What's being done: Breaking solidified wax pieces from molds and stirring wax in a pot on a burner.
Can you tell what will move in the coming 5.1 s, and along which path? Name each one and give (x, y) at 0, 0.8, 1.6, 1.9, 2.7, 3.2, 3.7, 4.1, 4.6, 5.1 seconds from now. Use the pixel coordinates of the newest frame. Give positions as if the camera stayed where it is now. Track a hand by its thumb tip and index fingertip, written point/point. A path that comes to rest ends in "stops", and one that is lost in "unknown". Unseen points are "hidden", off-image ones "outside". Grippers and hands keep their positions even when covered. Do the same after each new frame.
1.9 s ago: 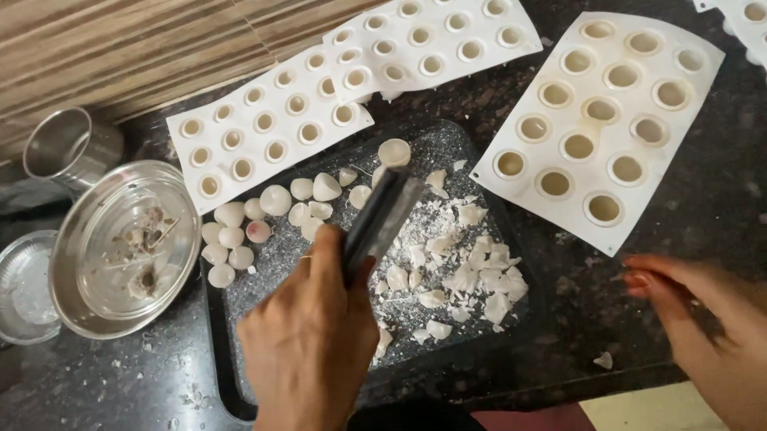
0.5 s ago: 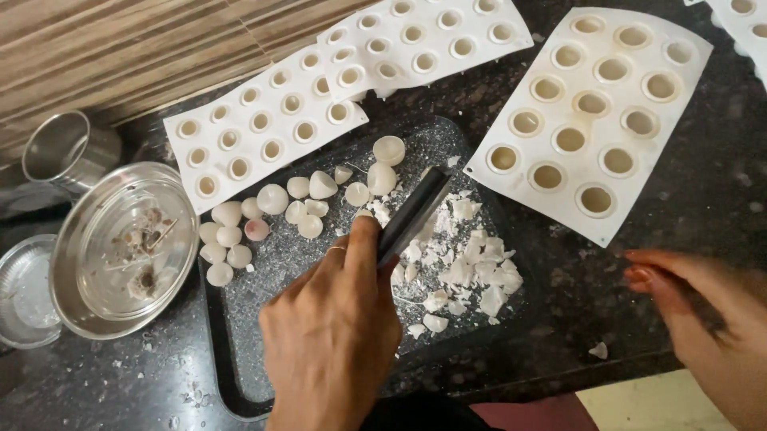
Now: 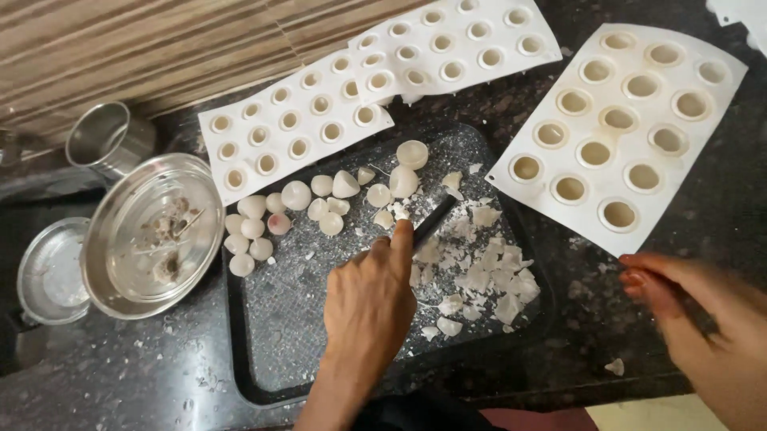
steel bench scraper with black handle: (427, 230) (399, 235) (309, 266) (288, 297) (344, 258) (309, 248) (393, 327) (337, 257) (356, 264) (290, 240)
left hand: (378, 261)/(392, 227) (365, 259)/(373, 223) (294, 297)/(273, 290) (288, 333)/(257, 317) (323, 282)/(303, 260) (305, 287)/(278, 267) (361, 333)/(363, 315) (317, 282)/(302, 266) (336, 289)/(328, 257) (284, 285)/(243, 257)
right hand: (645, 277)/(636, 256) (658, 283)/(647, 264) (649, 272)/(636, 254) (643, 267)/(631, 252) (652, 263)/(639, 255) (666, 272)/(657, 264) (653, 267)/(643, 257) (669, 271)/(659, 261) (648, 263)/(633, 255) (661, 273)/(649, 262)

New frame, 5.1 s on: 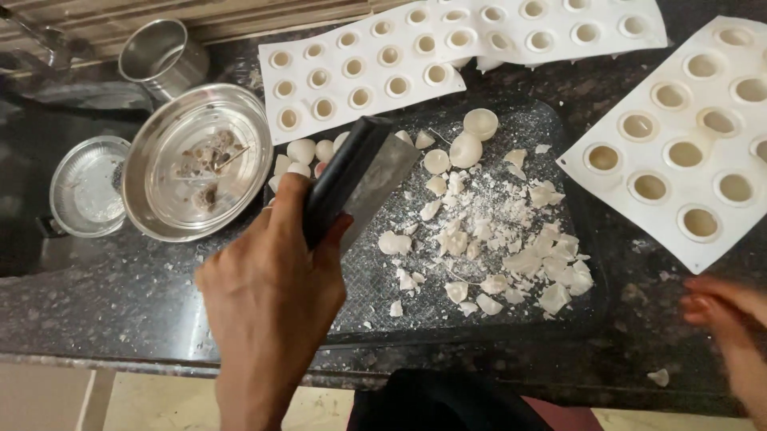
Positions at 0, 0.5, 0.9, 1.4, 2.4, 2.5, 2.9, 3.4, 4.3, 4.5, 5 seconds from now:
steel bench scraper with black handle: (356, 184) (371, 199) (401, 218) (365, 177) (415, 216) (395, 211) (462, 207) (474, 179) (463, 214) (545, 230) (525, 215)
left hand: (341, 230)/(307, 192) (353, 233)/(330, 210) (383, 242)/(375, 204) (349, 216)/(322, 187) (393, 241)/(384, 210) (381, 239)/(362, 209) (418, 241)/(415, 218) (427, 225)/(423, 202) (432, 245)/(430, 214) (498, 264)/(492, 225) (519, 240)/(502, 193)
right hand: (709, 297)/(696, 284) (706, 295)/(693, 283) (703, 294)/(688, 280) (712, 297)/(700, 282) (708, 293)/(696, 279) (710, 297)/(699, 283) (692, 286)/(685, 281) (719, 313)/(707, 292) (710, 312)/(702, 287) (710, 313)/(706, 288) (739, 333)/(735, 309)

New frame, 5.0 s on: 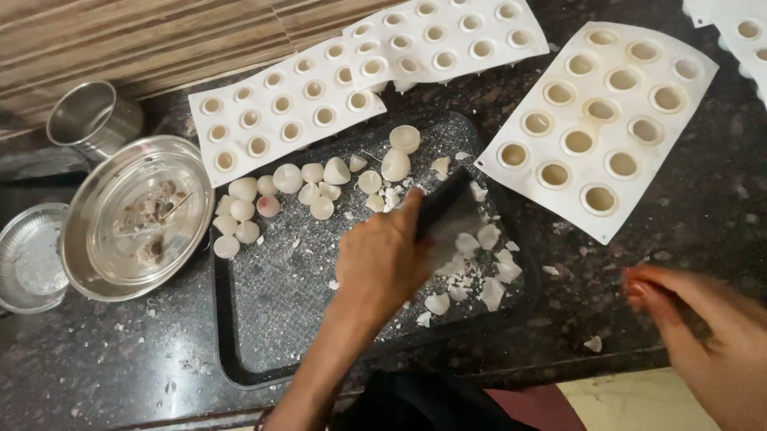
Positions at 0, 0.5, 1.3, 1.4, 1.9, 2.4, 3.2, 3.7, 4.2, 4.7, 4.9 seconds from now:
steel bench scraper with black handle: (446, 218) (496, 255) (383, 234) (324, 188) (331, 220) (341, 206) (331, 185) (335, 201) (364, 207) (344, 218) (359, 208)
left hand: (444, 242)/(423, 202) (457, 287)/(488, 229) (348, 275)/(351, 230) (302, 228)/(295, 197) (285, 243)/(304, 214) (299, 218)/(325, 191) (301, 189)/(302, 176) (288, 198)/(301, 191) (309, 207)/(321, 206) (312, 215)/(321, 212) (307, 208)/(315, 203)
right hand: (644, 290)/(639, 270) (632, 274)/(624, 254) (610, 231)/(603, 224) (606, 232)/(595, 220) (610, 245)/(609, 229) (541, 319)/(559, 265) (338, 204)/(334, 157) (355, 195)/(339, 176) (373, 212)/(360, 187) (374, 211)/(349, 187) (377, 211)/(362, 194)

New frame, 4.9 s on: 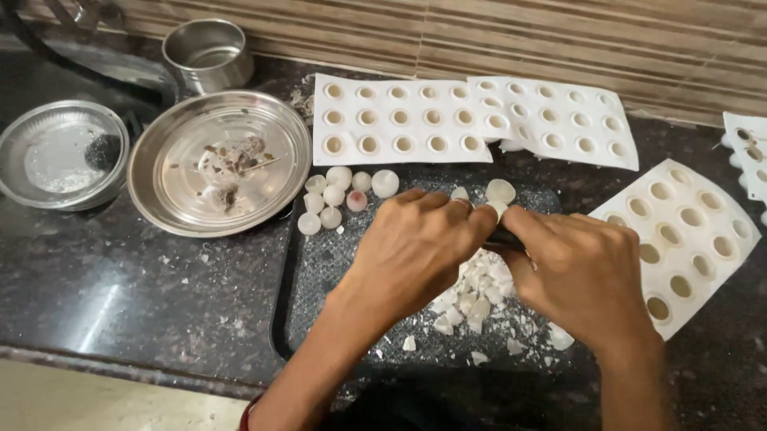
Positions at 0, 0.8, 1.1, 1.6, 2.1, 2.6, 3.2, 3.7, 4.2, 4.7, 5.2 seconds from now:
steel bench scraper with black handle: (494, 241) (472, 252) (524, 219) (513, 217) (508, 238) (487, 245) (488, 263) (471, 280) (480, 248) (492, 249) (473, 258)
left hand: (447, 221)/(456, 220) (452, 233)/(458, 233) (481, 196)/(499, 189) (472, 212)/(492, 198) (469, 226)/(480, 221) (462, 233)/(470, 231) (460, 248)/(471, 248) (449, 263)/(463, 259) (439, 241)/(453, 237) (444, 233)/(467, 223) (444, 246)/(453, 243)
right hand: (503, 248)/(500, 230) (497, 252)/(483, 231) (532, 215)/(534, 197) (527, 230)/(522, 201) (521, 248)/(512, 219) (508, 253)/(494, 234) (511, 267)/(493, 244) (492, 279)/(475, 253) (501, 262)/(491, 243) (503, 253)/(507, 234) (497, 266)/(485, 244)

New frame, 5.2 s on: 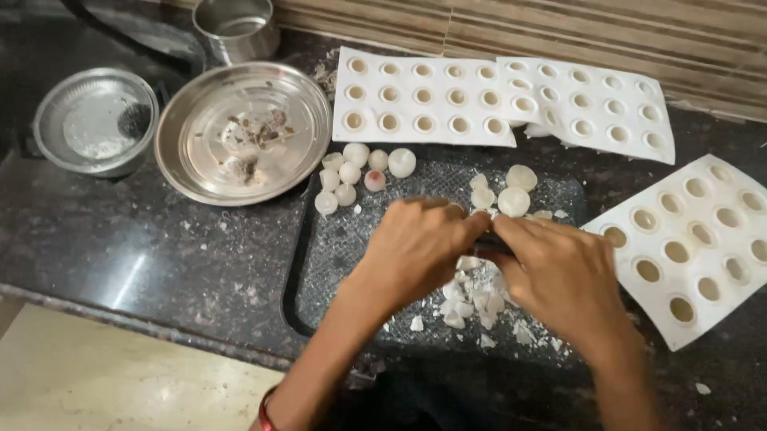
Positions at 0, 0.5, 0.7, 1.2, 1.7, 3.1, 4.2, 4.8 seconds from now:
steel bench scraper with black handle: (485, 245) (499, 238) (486, 251) (504, 230) (479, 230) (443, 198) (468, 242) (489, 238)
left hand: (456, 231)/(465, 228) (456, 218)/(470, 217) (433, 232)/(453, 231) (456, 213)/(471, 208) (457, 227)/(448, 205) (427, 230)/(405, 212) (448, 225)/(448, 228) (456, 229)/(452, 235)
right hand: (511, 255)/(499, 232) (528, 238)/(522, 227) (509, 248)/(498, 241) (521, 235)/(521, 227) (486, 241)/(485, 217) (525, 205)/(520, 174) (492, 244)/(479, 233) (518, 249)/(502, 239)

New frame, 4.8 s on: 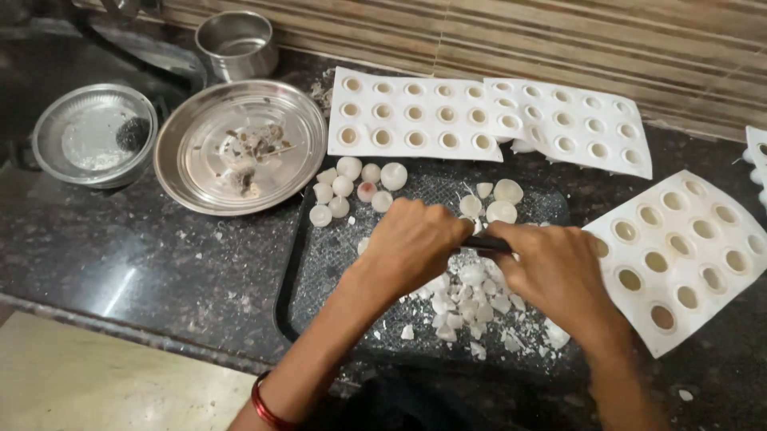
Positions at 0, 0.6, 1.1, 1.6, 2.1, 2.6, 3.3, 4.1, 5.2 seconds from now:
steel bench scraper with black handle: (479, 245) (485, 249) (500, 229) (455, 249) (459, 246) (469, 247) (479, 263) (485, 237) (511, 222)
left hand: (448, 236)/(445, 242) (430, 243)/(429, 251) (469, 211)/(465, 207) (447, 245)/(437, 238) (452, 238)/(443, 235) (460, 245)/(446, 240) (474, 261)/(459, 255) (484, 259)/(486, 195) (497, 218)/(492, 205)
right hand: (507, 256)/(492, 247) (510, 259)/(492, 253) (526, 240)/(515, 221) (477, 251)/(465, 246) (480, 250)/(472, 241) (490, 255)/(472, 241) (504, 267)/(500, 272) (501, 254)/(496, 224) (522, 233)/(518, 214)

